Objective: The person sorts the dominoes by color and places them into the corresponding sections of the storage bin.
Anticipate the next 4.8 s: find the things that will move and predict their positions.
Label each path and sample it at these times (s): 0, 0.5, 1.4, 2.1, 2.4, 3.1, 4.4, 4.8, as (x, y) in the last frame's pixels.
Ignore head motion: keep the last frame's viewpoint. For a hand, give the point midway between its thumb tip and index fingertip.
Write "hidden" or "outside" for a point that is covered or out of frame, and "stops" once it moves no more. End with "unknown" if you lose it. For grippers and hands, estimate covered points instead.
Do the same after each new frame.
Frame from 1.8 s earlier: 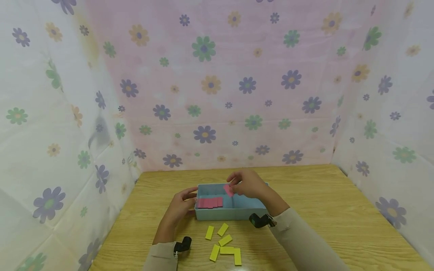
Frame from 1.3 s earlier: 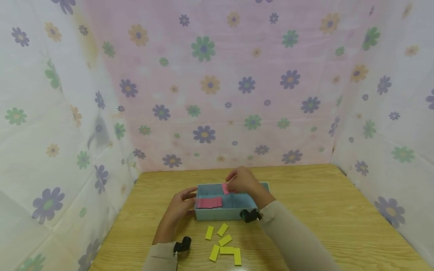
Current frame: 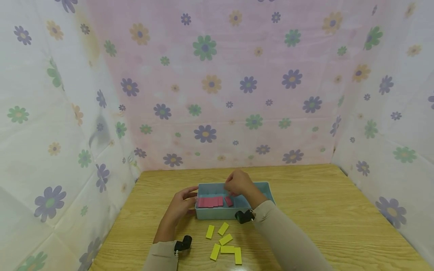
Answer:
right hand: (229, 188) (215, 194) (215, 194) (215, 194) (215, 195) (244, 185) (268, 194) (268, 194)

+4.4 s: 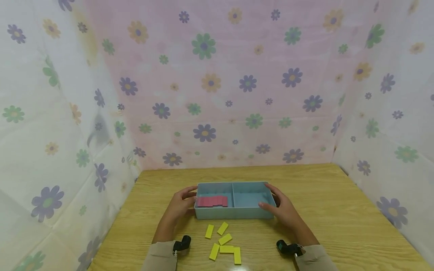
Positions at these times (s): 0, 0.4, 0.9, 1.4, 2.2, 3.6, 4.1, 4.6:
yellow domino: (209, 231) (209, 231) (209, 231) (209, 231) (209, 230) (212, 228) (227, 214) (241, 199)
left hand: (201, 193) (199, 191) (191, 203) (208, 228) (213, 234) (217, 230) (232, 214) (244, 198)

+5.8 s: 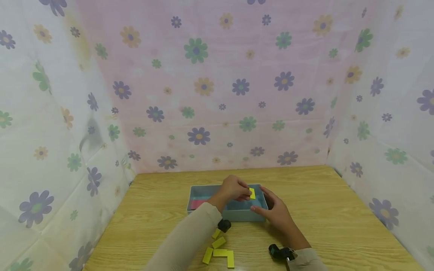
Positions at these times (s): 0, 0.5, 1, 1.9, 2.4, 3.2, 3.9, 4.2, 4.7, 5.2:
yellow domino: (252, 193) (257, 196) (257, 196) (256, 203) stops
left hand: (256, 193) (261, 195) (261, 196) (257, 188) (260, 185) (263, 184) (246, 188) (230, 195) (217, 217) (220, 231)

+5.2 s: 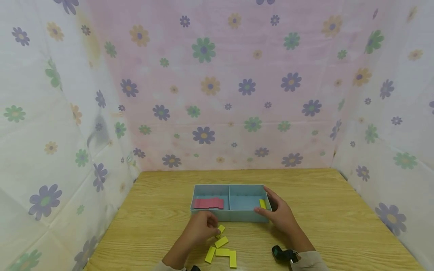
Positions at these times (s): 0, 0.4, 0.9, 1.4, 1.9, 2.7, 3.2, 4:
yellow domino: (220, 230) (221, 230) (222, 230) (222, 233) (222, 233) (224, 229) (232, 217) (241, 199)
left hand: (223, 231) (225, 231) (226, 233) (227, 235) (227, 235) (229, 229) (237, 215) (245, 196)

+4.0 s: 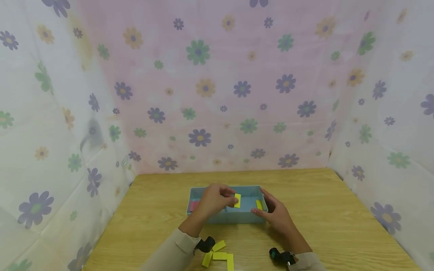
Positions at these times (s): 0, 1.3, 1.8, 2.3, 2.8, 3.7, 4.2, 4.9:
yellow domino: (237, 201) (250, 197) (250, 197) (250, 201) (252, 201) (251, 206) (252, 205) (255, 204)
left hand: (242, 198) (254, 195) (255, 196) (255, 199) (256, 200) (252, 200) (257, 198) (258, 195)

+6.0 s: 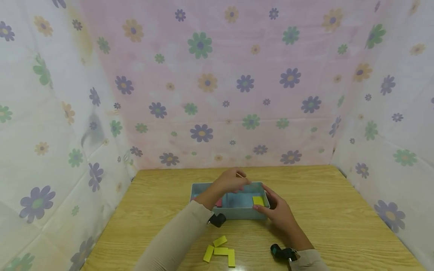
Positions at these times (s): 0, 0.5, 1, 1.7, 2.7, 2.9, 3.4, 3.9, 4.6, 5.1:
yellow domino: (220, 241) (220, 241) (220, 241) (221, 241) (221, 240) (221, 239) (221, 237) (225, 229) (234, 209) (239, 198)
left hand: (254, 180) (236, 187) (227, 214) (227, 235) (226, 240) (225, 239) (226, 237) (232, 230) (240, 207) (244, 195)

